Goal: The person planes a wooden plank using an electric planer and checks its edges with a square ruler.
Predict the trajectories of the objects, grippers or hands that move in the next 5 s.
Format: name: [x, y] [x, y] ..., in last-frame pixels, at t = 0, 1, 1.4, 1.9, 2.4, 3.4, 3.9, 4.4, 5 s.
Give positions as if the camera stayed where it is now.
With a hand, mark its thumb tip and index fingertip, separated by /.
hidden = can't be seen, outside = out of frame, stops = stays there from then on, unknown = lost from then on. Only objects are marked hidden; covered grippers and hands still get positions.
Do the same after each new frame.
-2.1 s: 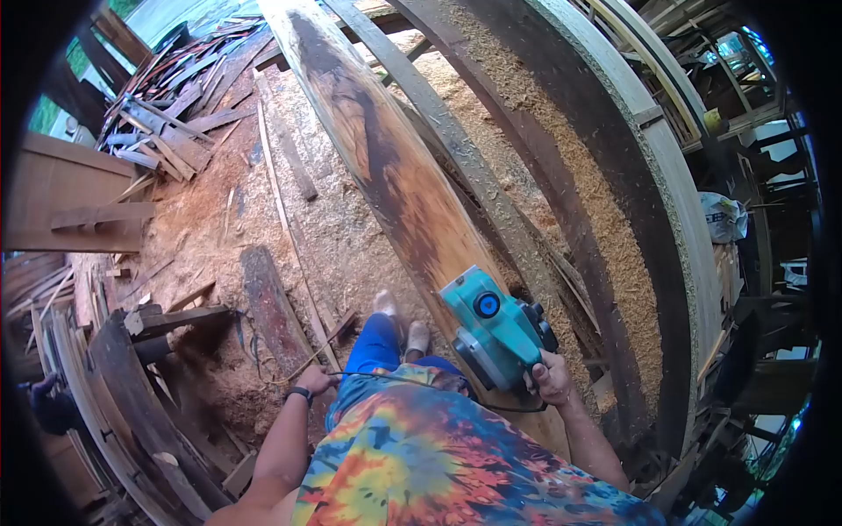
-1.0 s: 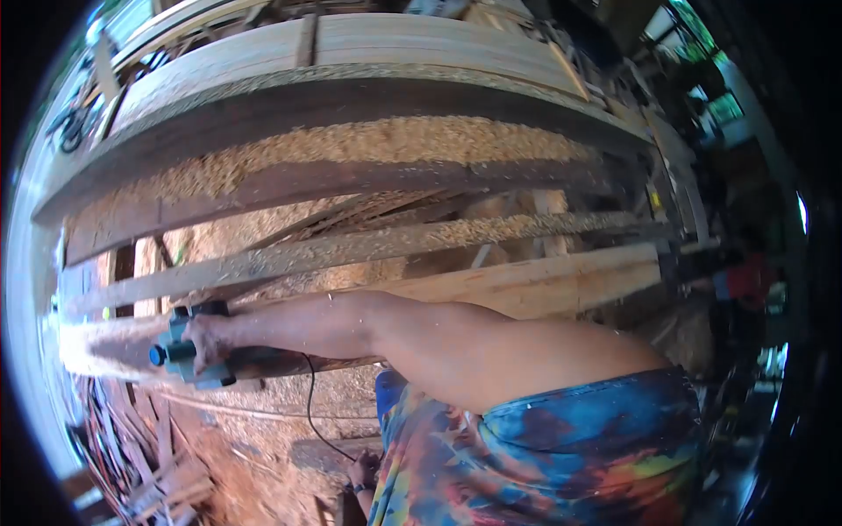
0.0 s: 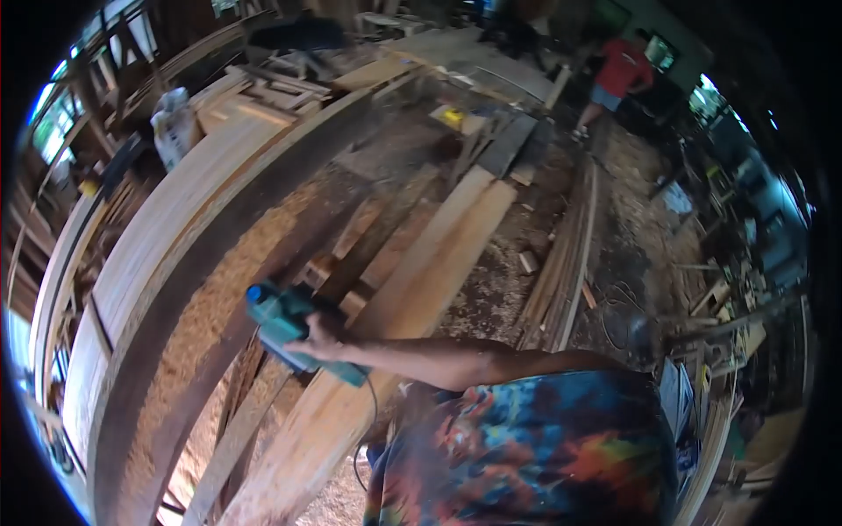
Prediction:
metal square ruler: hidden hidden [481, 110] [481, 110] [481, 110] [476, 98] [509, 118] [502, 184] [481, 192]
left hand: [381, 487]/[383, 490] [397, 400]/[393, 402] [453, 255]/[433, 248] [496, 182]/[471, 168] [505, 169]/[486, 156] [470, 212]/[461, 235] [499, 139]/[494, 134] [512, 180]/[502, 185] [500, 197]/[494, 199]
right hand: [287, 348]/[293, 326] [574, 310]/[574, 306] [550, 343]/[547, 349] [567, 293]/[566, 299] [526, 174]/[527, 173] [483, 103]/[472, 99] [538, 116]/[530, 107] [509, 134]/[496, 133] [505, 168]/[507, 171]

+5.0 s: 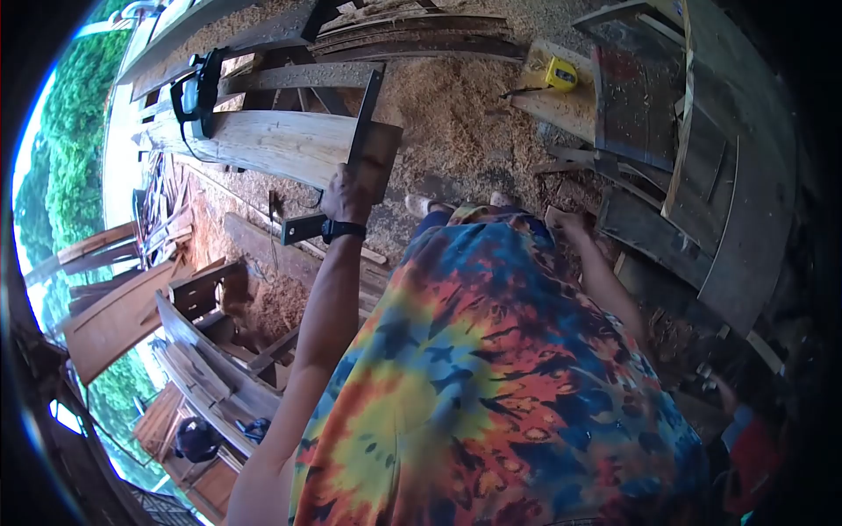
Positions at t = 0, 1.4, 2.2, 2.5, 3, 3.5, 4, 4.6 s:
metal square ruler: [355, 151] [249, 132] [250, 133] [245, 132] [224, 135] [225, 136] [249, 144] [281, 252]
left hand: [357, 182]/[349, 173] [249, 150]/[250, 144] [248, 149]/[248, 147] [243, 147]/[243, 147] [222, 147]/[222, 147] [223, 145]/[223, 146] [242, 159]/[246, 157] [287, 263]/[285, 262]
right hand: [554, 217]/[553, 221] [564, 272]/[561, 275] [568, 245]/[568, 245] [571, 250]/[572, 251] [566, 257]/[567, 259] [538, 223]/[540, 224] [469, 152]/[474, 146] [37, 291]/[47, 323]

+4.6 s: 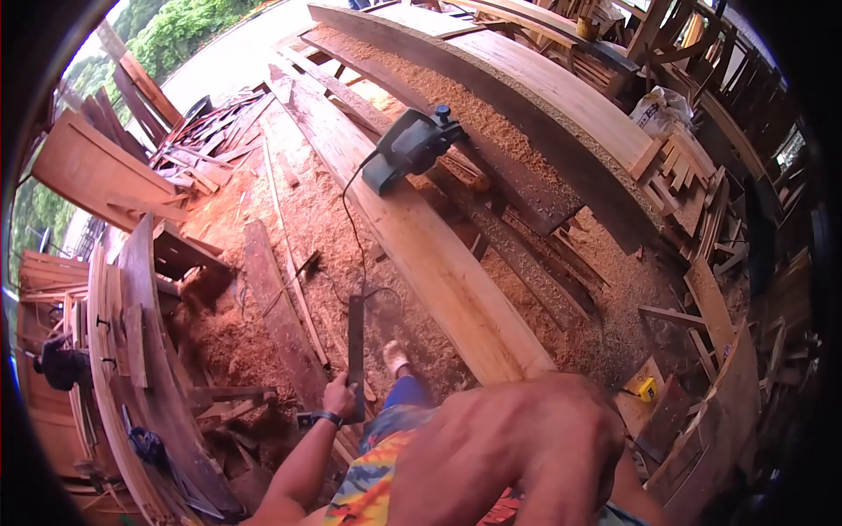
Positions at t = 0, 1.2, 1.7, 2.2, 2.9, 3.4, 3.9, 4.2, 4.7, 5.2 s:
teal electric planer: [412, 147] [410, 140] [413, 142] [413, 142] [415, 144] [415, 147] [411, 146] [395, 149] [352, 162] [325, 139]
metal square ruler: [355, 368] [328, 128] [327, 124] [319, 117] [294, 82] [292, 83] [302, 114] [279, 179] [285, 242] [291, 211]
left hand: [355, 384]/[351, 378] [315, 136]/[325, 126] [313, 131]/[325, 121] [307, 124]/[317, 114] [285, 89]/[289, 83] [285, 88]/[288, 82] [288, 121]/[296, 112] [281, 189]/[278, 188] [287, 255]/[283, 259] [285, 218]/[283, 224]
right hand: outside [399, 122]/[401, 128] [398, 127]/[406, 126] [398, 128]/[407, 128] [400, 116]/[414, 132] [402, 118]/[418, 130] [415, 111]/[413, 123] [398, 115]/[394, 131] [341, 137]/[350, 162] [311, 115]/[321, 137]

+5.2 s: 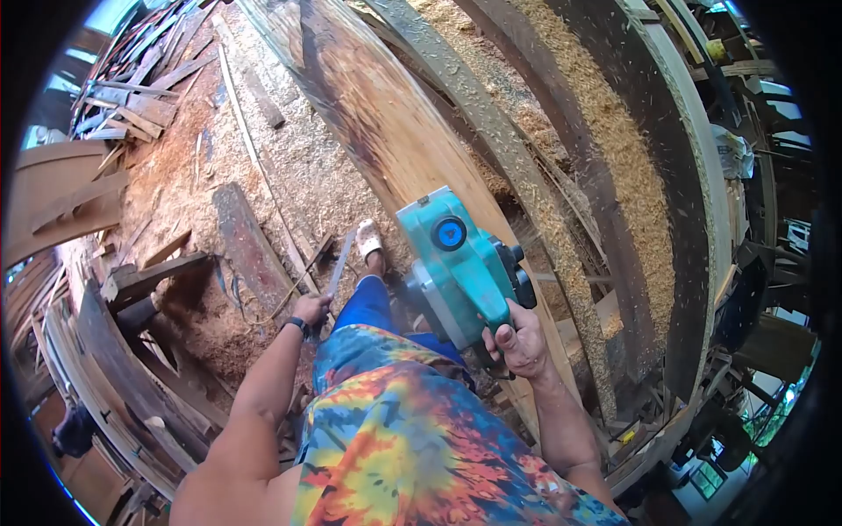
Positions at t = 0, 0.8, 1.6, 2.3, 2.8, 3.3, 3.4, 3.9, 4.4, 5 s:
teal electric planer: [464, 274] [283, 21] [355, 78] [334, 34] outside outside outside [400, 78] outside outside
metal square ruler: [335, 276] [337, 205] [348, 191] [323, 169] [251, 103] [219, 110] [220, 113] [256, 109] [234, 98] [202, 77]
left hand: [331, 295]/[329, 303] [363, 218]/[366, 220] [354, 184]/[368, 191] [342, 189]/[341, 190] [266, 119]/[265, 121] [235, 119]/[235, 122] [238, 124]/[236, 127] [280, 122]/[278, 126] [254, 105]/[252, 106] [219, 81]/[218, 84]
right hand: [504, 333]/[482, 316] outside/[299, 23] [388, 53]/[388, 93] [367, 16]/[377, 54] outside outside outside [442, 69]/[442, 120] outside outside

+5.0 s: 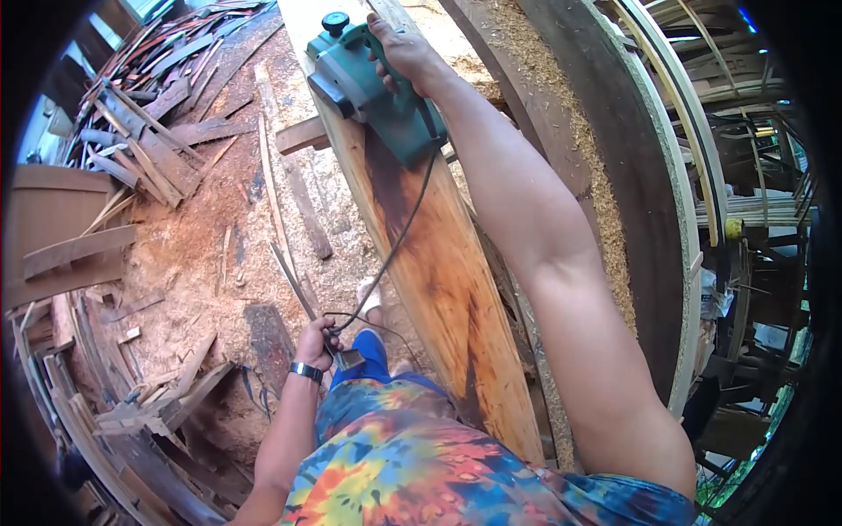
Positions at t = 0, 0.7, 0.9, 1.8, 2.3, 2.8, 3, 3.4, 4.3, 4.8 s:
teal electric planer: [368, 85] [526, 419] [527, 424] [403, 146] [496, 418] [476, 394] [438, 324] [368, 150] [469, 369] [379, 182]
metal square ruler: [300, 296] [353, 351] [366, 349] [284, 328] [320, 372] [336, 357] [312, 352] [299, 342] [333, 340] [301, 328]
left hand: [329, 318]/[330, 323] [369, 373]/[369, 375] [376, 377]/[374, 376] [309, 354]/[309, 358] [334, 387]/[333, 389] [345, 388]/[344, 391] [327, 378]/[328, 382] [318, 371]/[318, 373] [343, 373]/[345, 372] [319, 357]/[321, 355]
right hand: [374, 21]/[376, 61] [563, 454]/[539, 440] [562, 458]/[541, 445] [410, 66]/[410, 101] [533, 450]/[515, 440] [509, 414]/[502, 416] [465, 302]/[462, 324] [371, 89]/[369, 126] [505, 391]/[490, 390] [371, 116]/[378, 155]

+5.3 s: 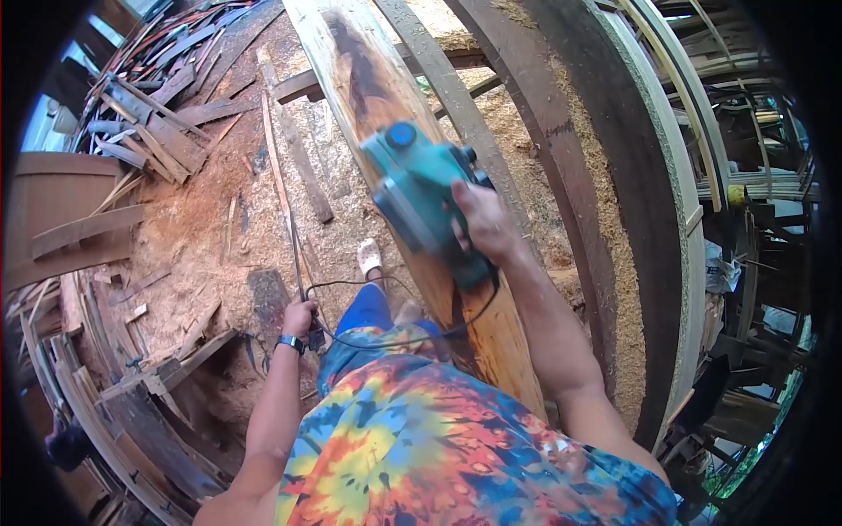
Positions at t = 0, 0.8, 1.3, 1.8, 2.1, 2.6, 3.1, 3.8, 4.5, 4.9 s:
teal electric planer: [428, 197] [476, 236] [331, 7] outside [371, 70] [391, 108] outside outside [348, 38] outside
metal square ruler: [300, 279] [317, 244] [288, 177] [247, 162] [250, 172] [271, 170] [239, 129] [214, 154] [257, 156] [224, 125]
left hand: [314, 303]/[316, 303] [331, 278]/[330, 270] [291, 209]/[294, 207] [257, 183]/[259, 187] [261, 196]/[263, 194] [282, 190]/[282, 189] [256, 145]/[258, 145] [235, 170]/[236, 169] [264, 175]/[263, 174] [243, 141]/[245, 145]
right hand: [458, 182]/[451, 213] [522, 251]/[512, 274] outside/[345, 11] outside [399, 58]/[394, 97] [426, 111]/[430, 153] outside outside [382, 21]/[375, 57] outside

